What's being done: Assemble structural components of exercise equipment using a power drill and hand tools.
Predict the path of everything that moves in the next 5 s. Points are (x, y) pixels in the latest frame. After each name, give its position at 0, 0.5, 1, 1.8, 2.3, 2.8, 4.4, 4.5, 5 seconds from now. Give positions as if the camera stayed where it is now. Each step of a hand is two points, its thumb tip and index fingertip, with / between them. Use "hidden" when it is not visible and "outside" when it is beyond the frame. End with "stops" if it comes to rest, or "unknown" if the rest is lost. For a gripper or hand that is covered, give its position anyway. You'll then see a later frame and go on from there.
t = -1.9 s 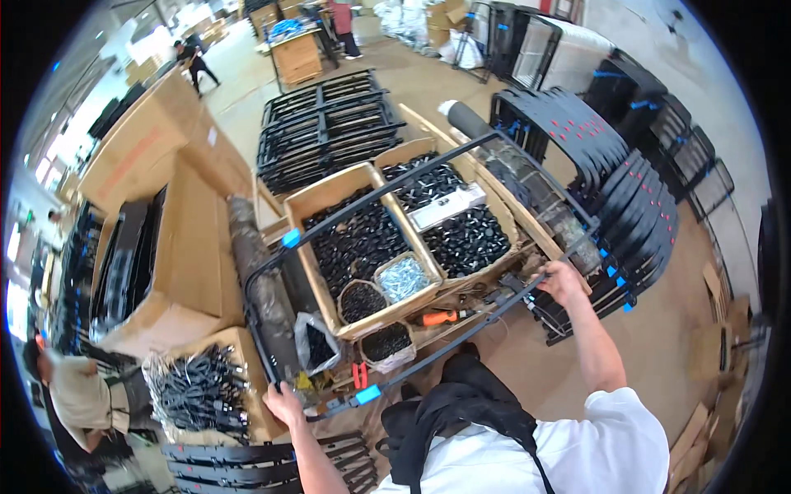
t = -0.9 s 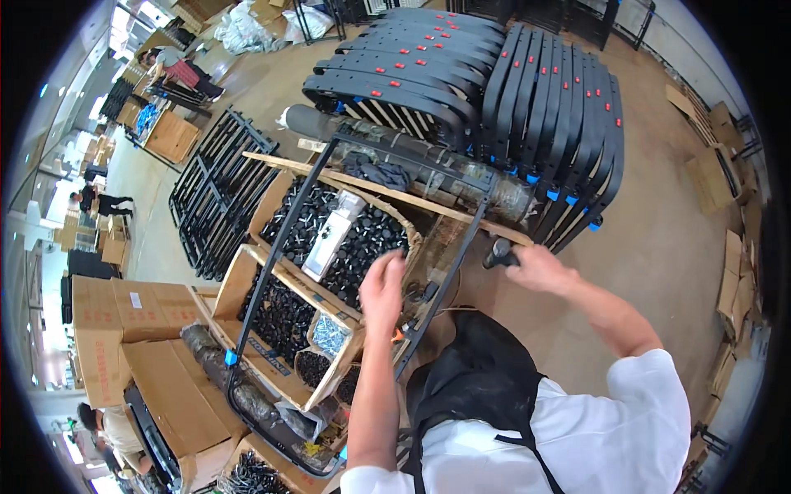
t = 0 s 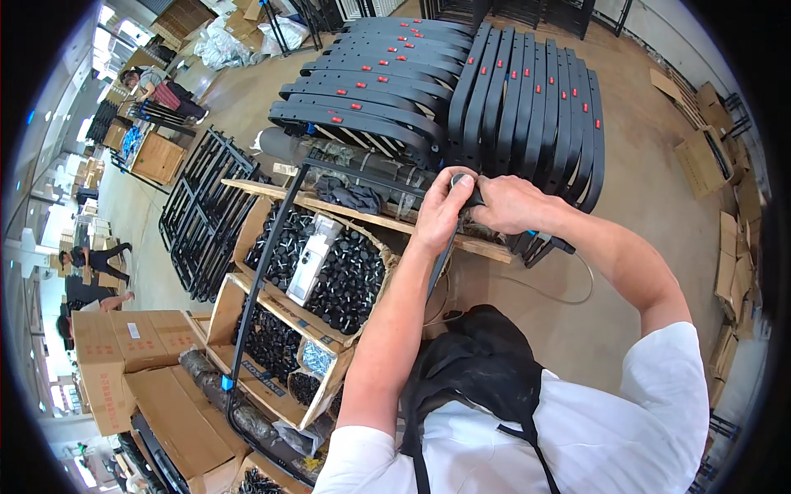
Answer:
pneumatic drill with air hose: (468, 191) (473, 195) (459, 185) (274, 136) (276, 137) (281, 135) (221, 287) stops
left hand: (468, 178)/(474, 176) (474, 184)/(482, 183) (467, 167)/(476, 163) (265, 127)/(274, 123) (268, 127)/(277, 124) (270, 126)/(279, 122) (211, 280)/(216, 274) (211, 280)/(216, 274) (201, 282)/(206, 274)
right hand: (478, 211)/(491, 195) (482, 225)/(494, 230) (479, 214)/(488, 213) (287, 145)/(299, 144) (287, 146)/(302, 146) (297, 147)/(305, 147) (233, 296)/(247, 289) (235, 296)/(248, 289) (233, 295)/(240, 289)

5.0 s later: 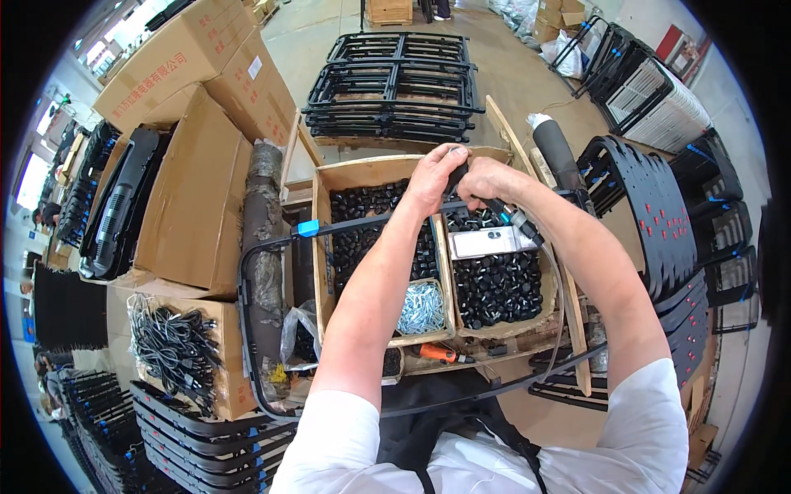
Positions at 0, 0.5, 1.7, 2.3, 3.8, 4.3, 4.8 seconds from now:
pneumatic drill with air hose: (460, 172) (532, 361) (500, 408) (504, 403) (322, 291) (325, 283) (320, 277)
left hand: (461, 150)/(467, 150) (541, 361)/(547, 352) (507, 414)/(515, 396) (514, 408)/(520, 399) (318, 270)/(325, 285) (322, 267)/(316, 277) (321, 262)/(310, 271)
right hand: (464, 196)/(468, 198) (525, 385)/(544, 384) (505, 426)/(513, 414) (502, 424)/(512, 417) (338, 310)/(332, 278) (334, 310)/(334, 267) (335, 306)/(333, 277)

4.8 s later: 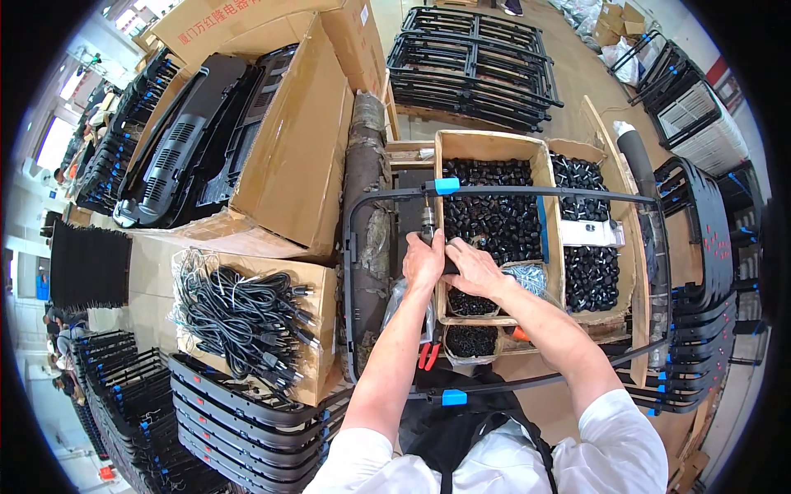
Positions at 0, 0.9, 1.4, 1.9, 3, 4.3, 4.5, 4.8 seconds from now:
pneumatic drill with air hose: (434, 247) (441, 262) (456, 255) (453, 248) (458, 256) (436, 418) stops
left hand: (439, 231)/(417, 239) (448, 247)/(425, 256) (461, 242)/(437, 250) (461, 237)/(435, 244) (465, 244)/(438, 250) (437, 403)/(434, 406) stops
right hand: (448, 280)/(448, 249) (457, 293)/(457, 264) (469, 287)/(472, 255) (467, 280)/(469, 241) (469, 289)/(468, 263) (445, 441)/(452, 414) stops

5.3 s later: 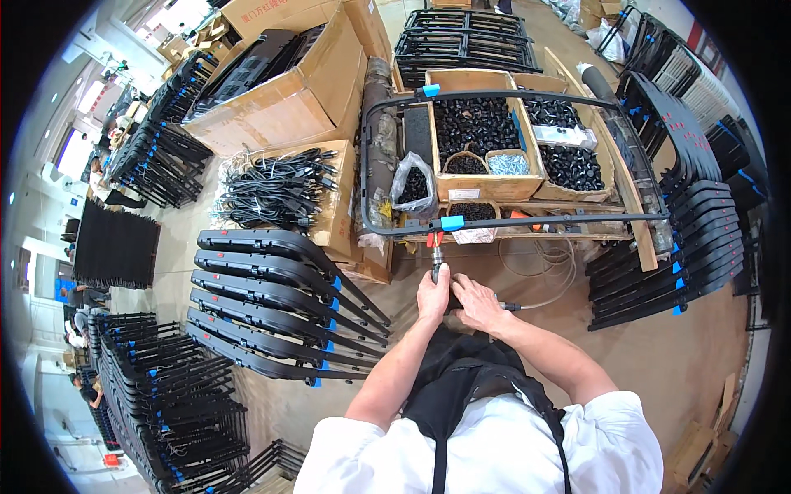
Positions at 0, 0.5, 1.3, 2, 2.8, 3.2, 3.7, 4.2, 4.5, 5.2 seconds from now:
pneumatic drill with air hose: (444, 285) (456, 295) (459, 283) (460, 277) (481, 307) (593, 248) (602, 223) stops
black round threaded foot knob: hidden hidden hidden hidden hidden hidden (544, 180) (593, 107) (605, 102) (604, 104)
black round threaded foot knob: hidden hidden hidden hidden hidden hidden hidden (544, 196) (573, 193) (653, 220)
left hand: (445, 265)/(444, 278) (456, 275)/(454, 288) (461, 265)/(457, 277) (462, 261)/(458, 273) (479, 291)/(472, 301) (560, 195)/(556, 195) (545, 185)/(545, 182) (595, 112)/(596, 106) (608, 105)/(608, 100) (605, 106)/(608, 102)
right hand: (458, 313)/(456, 288) (469, 322)/(470, 296) (474, 310)/(479, 274) (478, 303)/(472, 283) (493, 326)/(492, 303) (588, 269)/(599, 254) (603, 258)/(601, 256) (548, 198)/(548, 199) (580, 197)/(575, 192) (653, 224)/(654, 217)

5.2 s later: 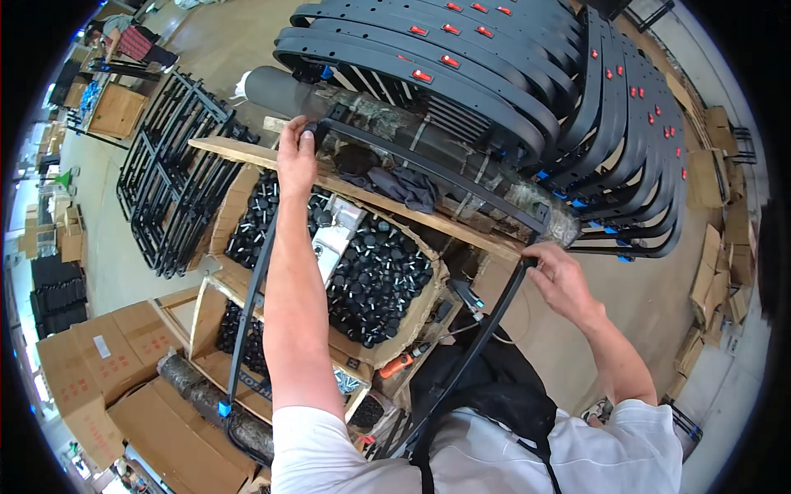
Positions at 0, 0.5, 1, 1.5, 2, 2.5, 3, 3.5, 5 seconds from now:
black U-shaped metal frame with blue clips: (255, 287) (255, 287) (255, 287) (255, 287) (255, 287) (255, 287) (255, 287) (259, 295) (255, 313)
black round threaded foot knob: (529, 261) (560, 242) (547, 245) (549, 243) (551, 241) (546, 241) (548, 238) (543, 236) hidden
left hand: (313, 130)/(310, 113) (318, 122)/(316, 112) (318, 126)/(318, 115) (320, 124)/(316, 114) (320, 120)/(319, 111) (323, 127)/(320, 115) (322, 124)/(319, 112) (341, 120)/(304, 107) (274, 184)/(273, 174)
right hand: (533, 274)/(528, 255) (561, 254)/(557, 236) (551, 257)/(546, 239) (541, 247)/(556, 230) (563, 263)/(570, 252) (561, 261)/(566, 239) (566, 257)/(568, 236) (540, 234)/(565, 246) (548, 232)/(570, 242)

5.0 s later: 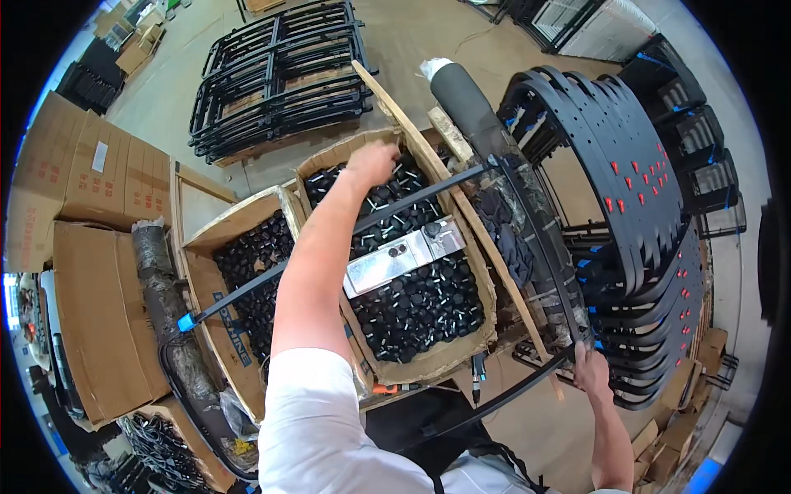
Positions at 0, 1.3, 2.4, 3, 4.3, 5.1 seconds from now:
black U-shaped metal frame with blue clips: (297, 257) (339, 236) (292, 261) stops
black round threaded foot knob: (395, 157) (366, 144) (341, 371) (341, 439) (409, 449) (420, 439)
black round threaded foot knob: hidden hidden (368, 348) (306, 233) (289, 224) (306, 228)
left hand: (399, 162)/(402, 154) (365, 148)/(362, 138) (359, 383)/(356, 366) (340, 442)/(343, 430) (413, 458)/(412, 443) (414, 449)/(419, 438)
right hand: (574, 350)/(581, 366) (572, 349)/(584, 360) (372, 362)/(368, 342) (316, 240)/(303, 229) (278, 225)/(288, 212) (293, 235)/(316, 216)

